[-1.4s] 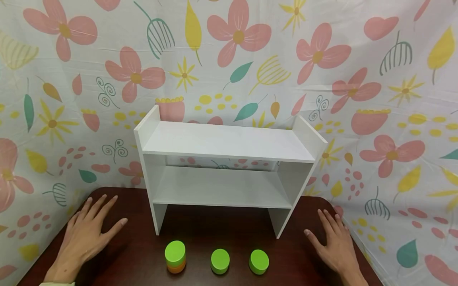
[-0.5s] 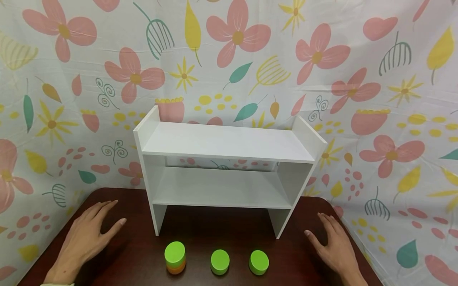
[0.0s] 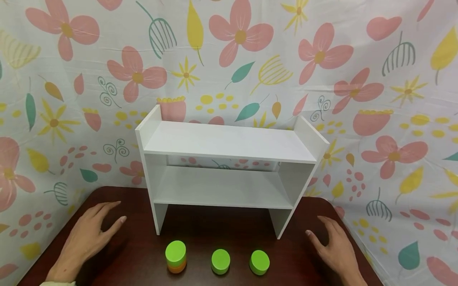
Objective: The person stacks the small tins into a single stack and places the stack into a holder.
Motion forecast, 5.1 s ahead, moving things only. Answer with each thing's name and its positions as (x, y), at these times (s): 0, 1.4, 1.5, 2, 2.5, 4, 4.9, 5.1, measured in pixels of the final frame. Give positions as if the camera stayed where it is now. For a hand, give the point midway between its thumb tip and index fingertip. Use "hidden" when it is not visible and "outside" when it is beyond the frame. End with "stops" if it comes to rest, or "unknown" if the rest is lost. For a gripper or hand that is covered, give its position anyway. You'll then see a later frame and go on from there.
left hand: (130, 210) (138, 211) (137, 211) (145, 214) (153, 218) (177, 241) (183, 250) (185, 251)
right hand: (320, 223) (316, 226) (315, 226) (311, 228) (304, 229) (283, 239) (274, 247) (272, 249)

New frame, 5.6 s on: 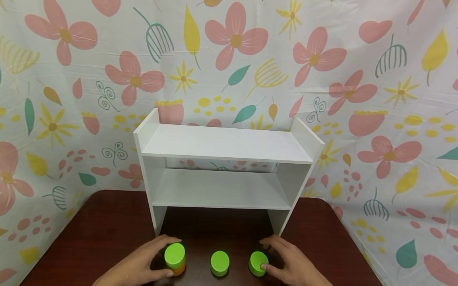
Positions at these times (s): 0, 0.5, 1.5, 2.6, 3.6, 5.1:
small green tin: (258, 263) (258, 263) (259, 263) (256, 257) (250, 252) (240, 249)
right hand: (268, 254) (265, 261) (264, 264) (261, 258) (256, 253) (246, 249)

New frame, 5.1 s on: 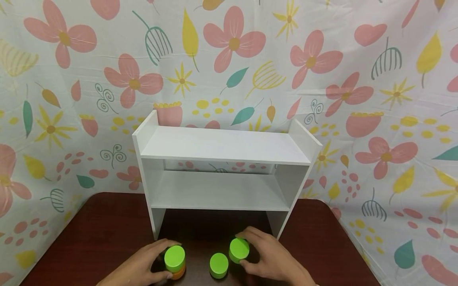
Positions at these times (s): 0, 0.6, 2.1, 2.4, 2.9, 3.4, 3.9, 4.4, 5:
small green tin: (239, 250) (235, 249) (220, 250) (216, 250) (209, 250) (202, 250) (197, 249) (189, 248) (182, 246)
right hand: (244, 250) (240, 250) (225, 250) (222, 249) (215, 251) (208, 250) (203, 249) (194, 248) (187, 247)

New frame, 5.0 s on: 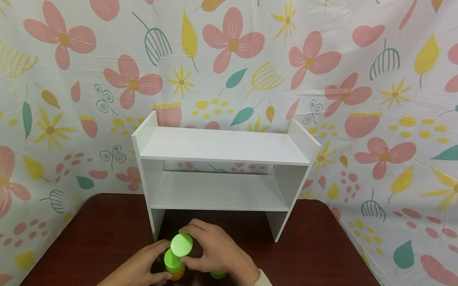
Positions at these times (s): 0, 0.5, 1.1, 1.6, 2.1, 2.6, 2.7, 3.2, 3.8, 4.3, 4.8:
small green tin: (182, 246) (176, 249) stops
right hand: (186, 247) (180, 249) (178, 251) (177, 251) (178, 252) (178, 252) (178, 251) (179, 251) (179, 249) (181, 249) (186, 250)

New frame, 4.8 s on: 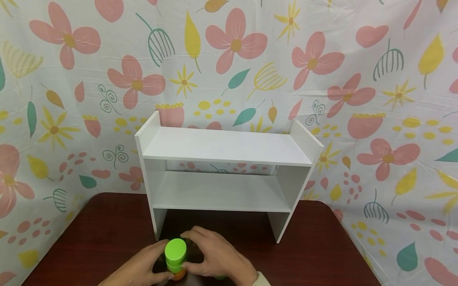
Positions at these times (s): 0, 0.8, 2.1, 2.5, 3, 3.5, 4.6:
right hand: (188, 250) (196, 254) (207, 260) (213, 263) (218, 264) (222, 265) (224, 269)

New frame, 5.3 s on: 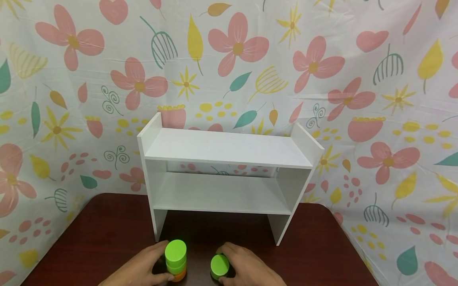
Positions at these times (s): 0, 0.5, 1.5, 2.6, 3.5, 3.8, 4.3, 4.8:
small green tin: (220, 266) (220, 265) (219, 260) (211, 251) (209, 246) (206, 243) (202, 241) (199, 240)
right hand: (224, 270) (225, 267) (222, 260) (217, 251) (214, 246) (210, 243) (206, 241) (204, 239)

